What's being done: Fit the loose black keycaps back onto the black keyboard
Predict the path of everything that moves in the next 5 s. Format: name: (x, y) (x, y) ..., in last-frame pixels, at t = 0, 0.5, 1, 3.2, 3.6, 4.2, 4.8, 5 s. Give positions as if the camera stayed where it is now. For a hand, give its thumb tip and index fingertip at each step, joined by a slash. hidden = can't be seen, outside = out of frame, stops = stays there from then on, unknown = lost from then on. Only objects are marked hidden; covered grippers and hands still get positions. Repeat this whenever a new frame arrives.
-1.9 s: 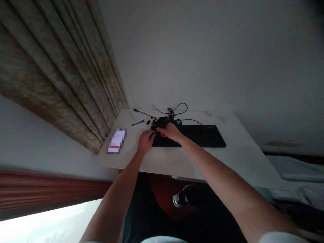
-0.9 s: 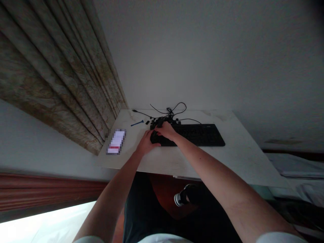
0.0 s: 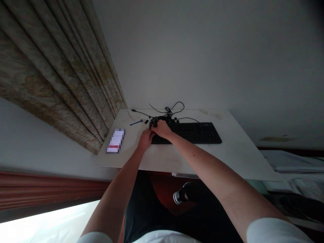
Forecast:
black keycap puller tool: (155, 123) (155, 123) (154, 108) (235, 138) (207, 131) (167, 122) (162, 122) (162, 122)
left hand: (153, 134)/(155, 133) (153, 134)/(155, 132) (153, 134)/(155, 133) (163, 141)/(162, 134) (161, 138)/(161, 133) (158, 134)/(159, 130) (155, 134)/(158, 132) (156, 135)/(159, 133)
right hand: (152, 127)/(153, 130) (151, 127)/(153, 130) (150, 115)/(152, 116) (225, 133)/(223, 135) unknown

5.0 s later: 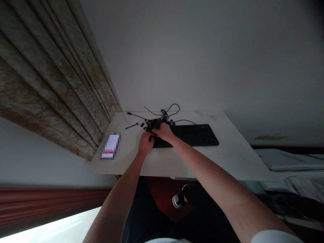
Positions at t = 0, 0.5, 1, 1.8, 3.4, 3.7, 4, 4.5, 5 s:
black keycap puller tool: (157, 126) (155, 126) (154, 127) (154, 127) (215, 119) (236, 138) (235, 137) (235, 137) (220, 128)
left hand: (152, 138)/(155, 136) (154, 138)/(155, 137) (154, 137)/(155, 137) (154, 138)/(155, 136) (149, 135)/(151, 132) (147, 135)/(150, 131) (148, 125)/(148, 120) (159, 140)/(161, 135) (155, 139)/(156, 134)
right hand: (153, 130)/(155, 133) (152, 132)/(154, 135) (152, 132)/(153, 134) (153, 131)/(154, 134) (202, 119)/(202, 122) (223, 133)/(222, 137) (223, 134)/(221, 139) (222, 134)/(221, 138) (206, 125)/(209, 127)

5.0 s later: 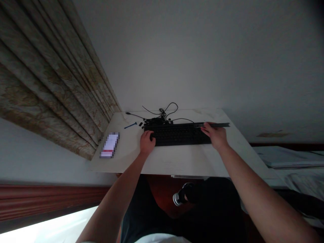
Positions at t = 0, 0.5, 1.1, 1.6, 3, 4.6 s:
black keycap puller tool: (216, 126) (162, 125) (158, 125) (158, 126) (236, 135) hidden
left hand: (152, 138)/(154, 133) (155, 136)/(155, 133) (151, 136)/(154, 134) (154, 137)/(155, 135) (148, 133)/(150, 131) (157, 140)/(160, 134)
right hand: (202, 123)/(205, 125) (156, 129)/(158, 131) (153, 130)/(156, 132) (154, 131)/(153, 133) (223, 133)/(223, 137) unknown

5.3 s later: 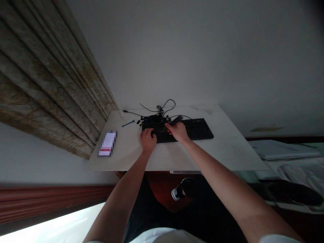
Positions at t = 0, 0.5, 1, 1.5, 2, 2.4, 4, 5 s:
black keycap puller tool: (175, 122) (162, 121) (161, 122) (159, 122) (158, 123) (158, 123) (229, 129) (229, 128)
left hand: (152, 135)/(154, 130) (149, 136)/(153, 130) (157, 135)/(156, 132) (156, 134)/(156, 131) (156, 133)/(155, 129) (156, 133)/(155, 129) (150, 128)/(153, 123) (159, 135)/(159, 130)
right hand: (165, 124)/(167, 126) (155, 125)/(158, 128) (155, 127)/(156, 129) (154, 127)/(154, 129) (154, 128)/(153, 129) (154, 128)/(153, 129) (218, 126)/(215, 131) (217, 125)/(218, 127)

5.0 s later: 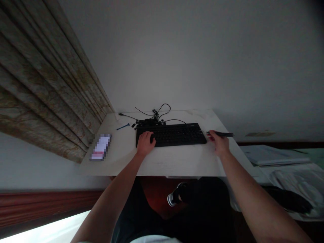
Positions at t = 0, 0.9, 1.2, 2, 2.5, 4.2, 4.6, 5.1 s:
black keycap puller tool: (221, 134) (173, 126) (159, 124) (155, 126) (156, 126) (220, 133) stops
left hand: (153, 139)/(153, 134) (154, 138)/(153, 135) (154, 138)/(154, 135) (156, 136)/(154, 132) (156, 136)/(154, 129) (143, 126)/(144, 129) (140, 121)/(140, 122) (151, 130)/(151, 128)

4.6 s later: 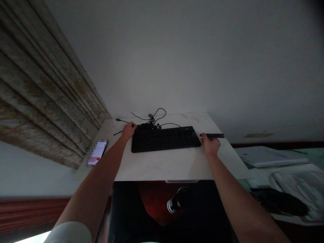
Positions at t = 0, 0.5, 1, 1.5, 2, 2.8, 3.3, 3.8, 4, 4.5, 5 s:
black keycap puller tool: (213, 136) (213, 136) (212, 134) (159, 129) (153, 130) (152, 127) (152, 129) (153, 124) (146, 118) (155, 128) (153, 129)
left hand: (136, 126)/(135, 127) (146, 135)/(146, 132) (148, 143)/(150, 138) (149, 144)/(150, 136) (149, 142)/(150, 139) (148, 142)/(149, 139) (150, 142)/(150, 139) (152, 142)/(152, 140) (152, 141)/(152, 141) (149, 140)/(150, 137) (149, 141)/(150, 140)
right hand: (203, 134)/(202, 138) (203, 134)/(202, 138) (200, 132)/(202, 134) (153, 135)/(155, 137) (149, 136)/(149, 136) (150, 135)/(150, 136) (149, 136)/(148, 137) (148, 131)/(147, 131) (145, 126)/(144, 126) (151, 133)/(151, 134) (150, 135)/(150, 135)

